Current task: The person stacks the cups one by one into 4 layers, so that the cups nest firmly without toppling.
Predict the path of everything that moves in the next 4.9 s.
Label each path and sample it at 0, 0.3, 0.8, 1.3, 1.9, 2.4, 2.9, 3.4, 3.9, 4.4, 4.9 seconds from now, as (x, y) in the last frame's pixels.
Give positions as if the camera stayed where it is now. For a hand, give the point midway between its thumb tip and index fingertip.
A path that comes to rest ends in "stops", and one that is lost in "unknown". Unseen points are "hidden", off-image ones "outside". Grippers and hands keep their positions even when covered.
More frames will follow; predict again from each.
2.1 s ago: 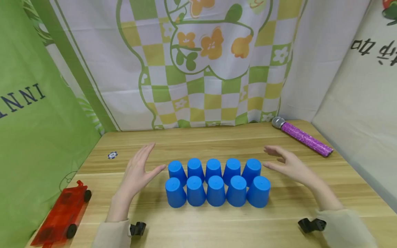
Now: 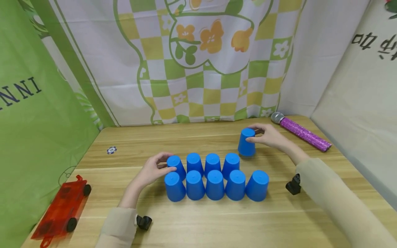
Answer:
blue plastic cup: (247, 142) (241, 141) (234, 143) (232, 145) (232, 145) (228, 145) stops
blue plastic cup: (176, 166) (176, 166) (171, 165) (170, 152) (181, 138) (192, 138) (204, 144) (207, 145) stops
left hand: (179, 161) (178, 161) (172, 158) (172, 145) (183, 131) (195, 131) (207, 136) (210, 138) (214, 139) (214, 139) (209, 136)
right hand: (249, 133) (242, 133) (235, 136) (234, 138) (234, 139) (239, 138) (243, 142) (244, 146) (242, 145) (239, 152) (232, 161)

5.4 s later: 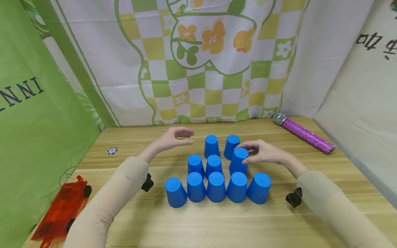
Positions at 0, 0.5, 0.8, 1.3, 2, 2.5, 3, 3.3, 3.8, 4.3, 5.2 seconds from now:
blue plastic cup: (239, 161) (253, 148) (249, 148) (246, 148) stops
blue plastic cup: (195, 165) (195, 165) (195, 165) (195, 164) (196, 164) (193, 162) (190, 154) (189, 149) (191, 148) (193, 148) (195, 148)
left hand: (196, 137) (190, 156) (192, 161) (196, 161) (198, 160) (194, 156) (193, 146) (192, 141) (194, 140) (196, 140) (197, 141)
right hand: (241, 155) (255, 140) (252, 140) (249, 140) (248, 141) (248, 142) (252, 139) (262, 143) (268, 175) (263, 179) (261, 179)

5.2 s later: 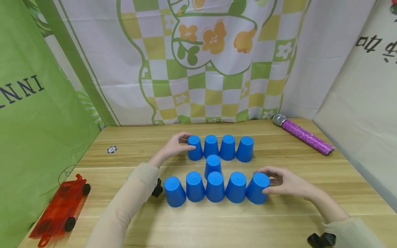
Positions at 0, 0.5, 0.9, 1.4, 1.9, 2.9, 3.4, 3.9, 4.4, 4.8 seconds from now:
blue plastic cup: (258, 188) (260, 186) (265, 177) (268, 156) (262, 134) (237, 131) stops
blue plastic cup: (175, 192) (175, 192) (175, 192) (175, 192) (175, 192) (175, 192) (175, 191) (173, 188) (167, 160) (173, 137)
left hand: (197, 141) (187, 142) (168, 145) (153, 157) (155, 164) (180, 182) (180, 184) (177, 178) (170, 152) (176, 128)
right hand: (261, 179) (263, 177) (268, 166) (272, 146) (265, 125) (239, 122) (240, 123) (241, 123) (241, 123) (250, 122)

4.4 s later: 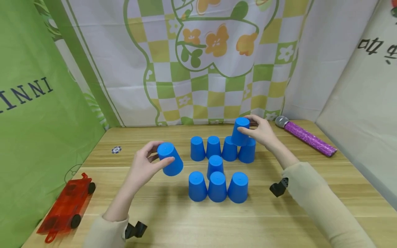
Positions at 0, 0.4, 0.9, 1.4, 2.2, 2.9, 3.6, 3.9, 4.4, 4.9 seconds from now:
blue plastic cup: (170, 159) (176, 136) (186, 126) (199, 128) (204, 131) stops
blue plastic cup: (238, 187) (238, 187) (238, 187) (238, 187) (238, 187) (238, 188) (247, 184) (255, 177) (273, 138) (250, 107)
left hand: (173, 151) (179, 128) (190, 118) (204, 120) (208, 123) (208, 123) (195, 129) (193, 145) (195, 173) (200, 179)
right hand: (243, 123) (251, 122) (261, 139) (254, 164) (242, 179) (239, 180) (249, 175) (259, 168) (277, 128) (254, 98)

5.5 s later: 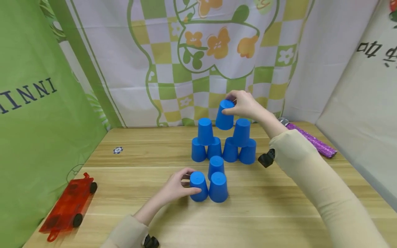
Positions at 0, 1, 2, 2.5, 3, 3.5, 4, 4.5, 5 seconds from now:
blue plastic cup: (225, 115) (223, 132) stops
blue plastic cup: (198, 186) (198, 186) (189, 172) (182, 148) (191, 123) (203, 109) (211, 107) (215, 110) (214, 110)
left hand: (202, 180) (202, 181) (192, 165) (185, 141) (193, 115) (206, 102) (214, 99) (218, 102) (218, 103)
right hand: (227, 106) (223, 123) (240, 114) (249, 133) (241, 156) (230, 170) (223, 178) (220, 181) (219, 180)

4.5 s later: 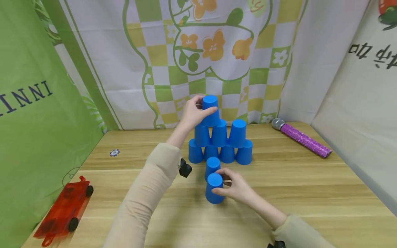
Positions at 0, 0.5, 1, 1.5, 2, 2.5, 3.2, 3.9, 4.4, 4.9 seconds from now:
blue plastic cup: (215, 189) (215, 188) (221, 184) (236, 175) (262, 154) (268, 121) (236, 105) (230, 111) stops
left hand: (214, 104) (214, 105) (211, 105) (196, 111) (196, 134) (208, 153) (218, 162) stops
right hand: (216, 181) (216, 181) (223, 176) (238, 165) (266, 143) (272, 110) (238, 95) (232, 101) stops

